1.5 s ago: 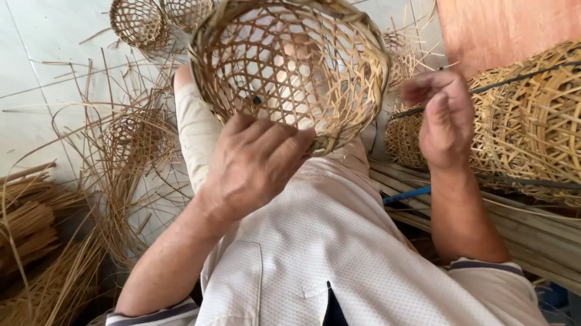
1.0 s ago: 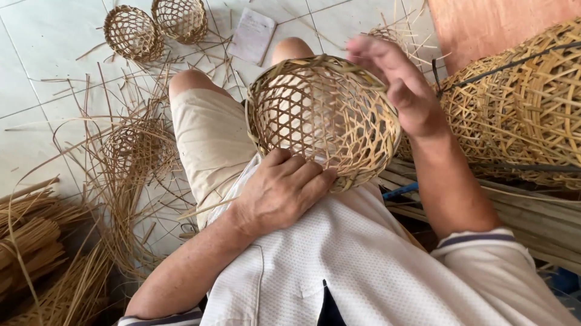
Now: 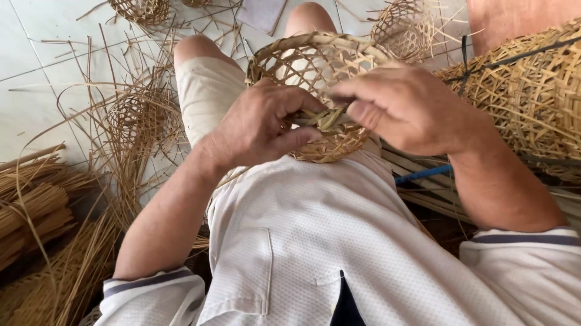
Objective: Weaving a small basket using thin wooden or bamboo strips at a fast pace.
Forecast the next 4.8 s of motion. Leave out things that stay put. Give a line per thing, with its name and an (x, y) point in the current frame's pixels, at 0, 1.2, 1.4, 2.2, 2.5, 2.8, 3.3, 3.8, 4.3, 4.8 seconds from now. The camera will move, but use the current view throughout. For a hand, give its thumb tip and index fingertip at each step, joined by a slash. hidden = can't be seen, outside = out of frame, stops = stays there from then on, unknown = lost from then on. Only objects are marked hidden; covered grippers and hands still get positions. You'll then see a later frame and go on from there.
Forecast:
small open-weave bamboo basket: (316, 95) (322, 106) (317, 108) (325, 106) (326, 108) (328, 112) (327, 116) (327, 115) (326, 115) (320, 109)
long thin bamboo strip: (232, 177) (290, 129) (288, 130) (274, 148) (221, 137) (217, 135) (229, 159) (235, 205) (241, 185) (239, 174)
left hand: (322, 135)/(315, 118) (241, 163)/(243, 155) (239, 163)/(240, 156) (198, 218)/(200, 208) (112, 182)/(99, 183) (116, 204)/(106, 186) (164, 188)/(142, 146) (200, 231)/(207, 231) (215, 218)/(213, 209) (211, 208)/(210, 202)
right hand: (352, 110)/(333, 99) (357, 92)/(376, 108) (348, 96)/(372, 110) (367, 80)/(375, 101) (365, 82)/(370, 101) (364, 81)/(369, 102) (351, 94)/(355, 112) (345, 86)/(348, 106) (342, 92)/(356, 110) (343, 100)/(330, 98)

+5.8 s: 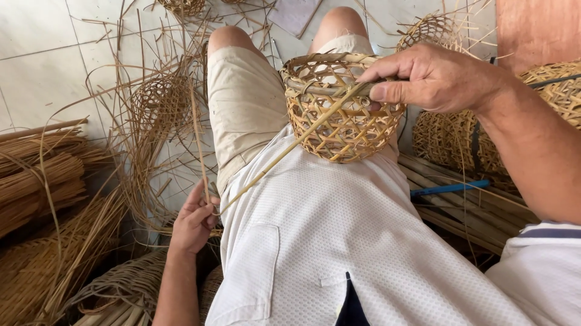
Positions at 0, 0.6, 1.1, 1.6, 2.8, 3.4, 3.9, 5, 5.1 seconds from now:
long thin bamboo strip: (245, 190) (251, 195) (169, 185) (212, 101) (253, 196) (264, 201) (290, 130) (265, 23) (256, 23)
left hand: (210, 208)/(206, 179) (227, 250)/(230, 219) (210, 209)/(210, 204) (327, 141)/(332, 139) (326, 141)/(332, 138) (341, 111)/(341, 118) (354, 119)/(340, 120) outside unknown
right hand: (380, 99)/(360, 91) (387, 87)/(366, 85) (382, 89)/(369, 95) (377, 102)/(385, 112) (393, 102)/(374, 104) (385, 103)/(369, 105) (382, 112)/(360, 108) (381, 125)/(356, 117) (383, 129)/(357, 116)

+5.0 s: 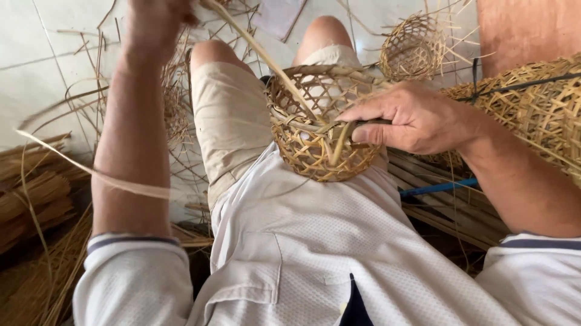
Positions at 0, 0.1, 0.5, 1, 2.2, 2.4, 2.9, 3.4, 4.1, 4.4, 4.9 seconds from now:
small open-weave bamboo basket: (329, 122) (327, 125) (326, 128) (327, 135) (337, 105) (337, 106) (341, 112) (334, 114) (324, 134) stops
long thin bamboo strip: (250, 41) (241, 41) (200, 45) (195, 82) (300, 229) (253, 46) (260, 43) (257, 91) (330, 167) (326, 175) (260, 89)
right hand: (362, 137)/(339, 130) (364, 141)/(340, 129) (372, 137)/(348, 119) (371, 140)/(346, 129) (365, 134)/(344, 125) (363, 139)/(344, 126) (377, 159)/(357, 146) (380, 129)/(352, 127) (374, 132)/(348, 130) (369, 131)/(343, 127) (377, 134)/(350, 135)

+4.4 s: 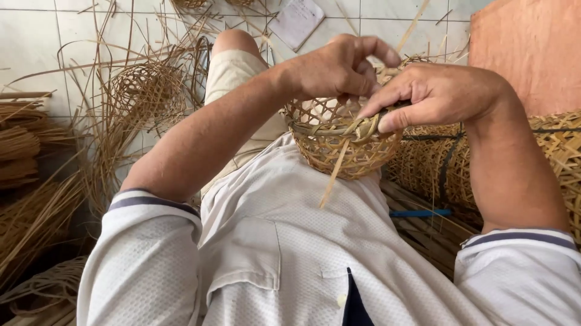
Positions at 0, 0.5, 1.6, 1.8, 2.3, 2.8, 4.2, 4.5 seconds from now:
small open-weave bamboo basket: (345, 129) (351, 125) (345, 107) (345, 104) (345, 102) (346, 104) (340, 106) (348, 109)
long thin bamboo strip: (338, 168) (289, 74) (229, 57) (233, 56) (224, 53) (223, 54) (378, 13) (375, 29)
left hand: (373, 91)/(389, 73) (264, 5)/outside (345, 85)/(325, 89) (346, 70)/(329, 78) (341, 67)/(324, 77) (347, 74)/(330, 78) (361, 60)/(372, 49) (375, 49)/(370, 31)
right hand: (390, 130)/(364, 124) (398, 133)/(373, 130) (372, 111)/(367, 102) (369, 103)/(385, 107) (365, 104)/(359, 83) (363, 109)/(368, 95) (364, 114)/(355, 97) (383, 61)/(387, 50)

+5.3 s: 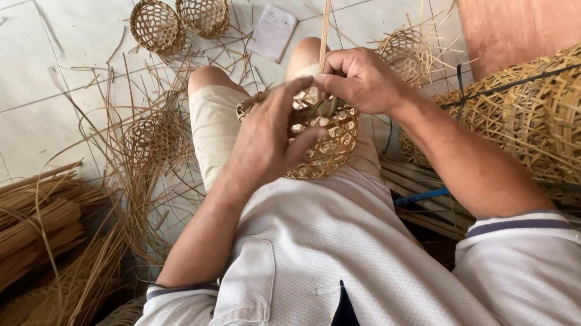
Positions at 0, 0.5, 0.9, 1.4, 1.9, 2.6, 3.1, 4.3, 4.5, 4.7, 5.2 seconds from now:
small open-weave bamboo basket: (310, 129) (304, 126) (303, 124) (294, 122) (288, 128) (286, 125) (291, 127) (309, 108) (311, 118) (309, 123) (329, 138)
long thin bamboo strip: (325, 32) (313, 38) (320, 41) (332, 45) (319, 47) (255, 57) (261, 60) (279, 73) (342, 78) (385, 81) (462, 146)
left hand: (329, 127)/(308, 76) (327, 138)/(305, 104) (331, 139)/(298, 113) (320, 136)/(301, 100) (322, 141)/(301, 127) (280, 109)/(280, 129) (279, 100)/(277, 122) (297, 141)/(277, 164) (321, 161)/(296, 172) (330, 178)/(309, 185) (331, 195)/(316, 193)
right hand: (316, 85)/(324, 95) (310, 94)/(320, 102) (312, 87)/(316, 93) (319, 87)/(315, 96) (315, 87)/(314, 100) (306, 95)/(295, 82) (296, 125)/(298, 110) (380, 134)/(357, 90) (352, 129)/(372, 138) (347, 120)/(363, 132) (308, 101)/(273, 50)

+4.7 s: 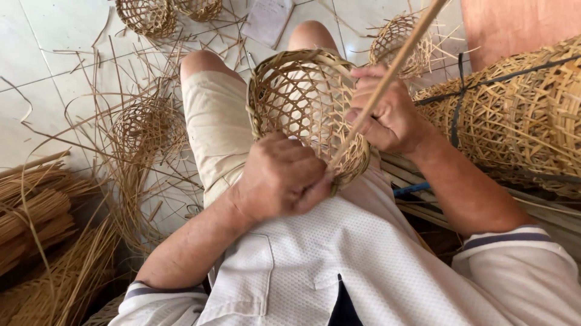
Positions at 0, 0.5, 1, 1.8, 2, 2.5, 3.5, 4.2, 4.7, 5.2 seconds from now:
small open-weave bamboo basket: (310, 118) (331, 133) (321, 149) (309, 175) (302, 151) (319, 124) (337, 132) (325, 168) (309, 131) (317, 126)
long thin bamboo strip: (390, 74) (469, 143) (470, 129) (439, 176) (440, 181) (354, 126) (450, 129) (415, 255) (298, 50) (273, 58)
left hand: (332, 175)/(311, 181) (333, 192)/(317, 190) (303, 196)/(290, 193) (270, 211)/(262, 214) (285, 207)/(272, 205) (310, 184)/(300, 180) (318, 178)/(308, 178) (281, 205)/(281, 197) (295, 147)/(278, 157) (300, 108)/(288, 134)
right hand: (349, 114)/(365, 126) (309, 94)/(273, 41) (300, 88)/(285, 74) (308, 112)/(296, 101) (299, 79)/(276, 47) (404, 108)/(377, 66) (340, 70)/(331, 32) (330, 126)/(308, 97) (321, 124)/(313, 97) (323, 123)/(326, 122)

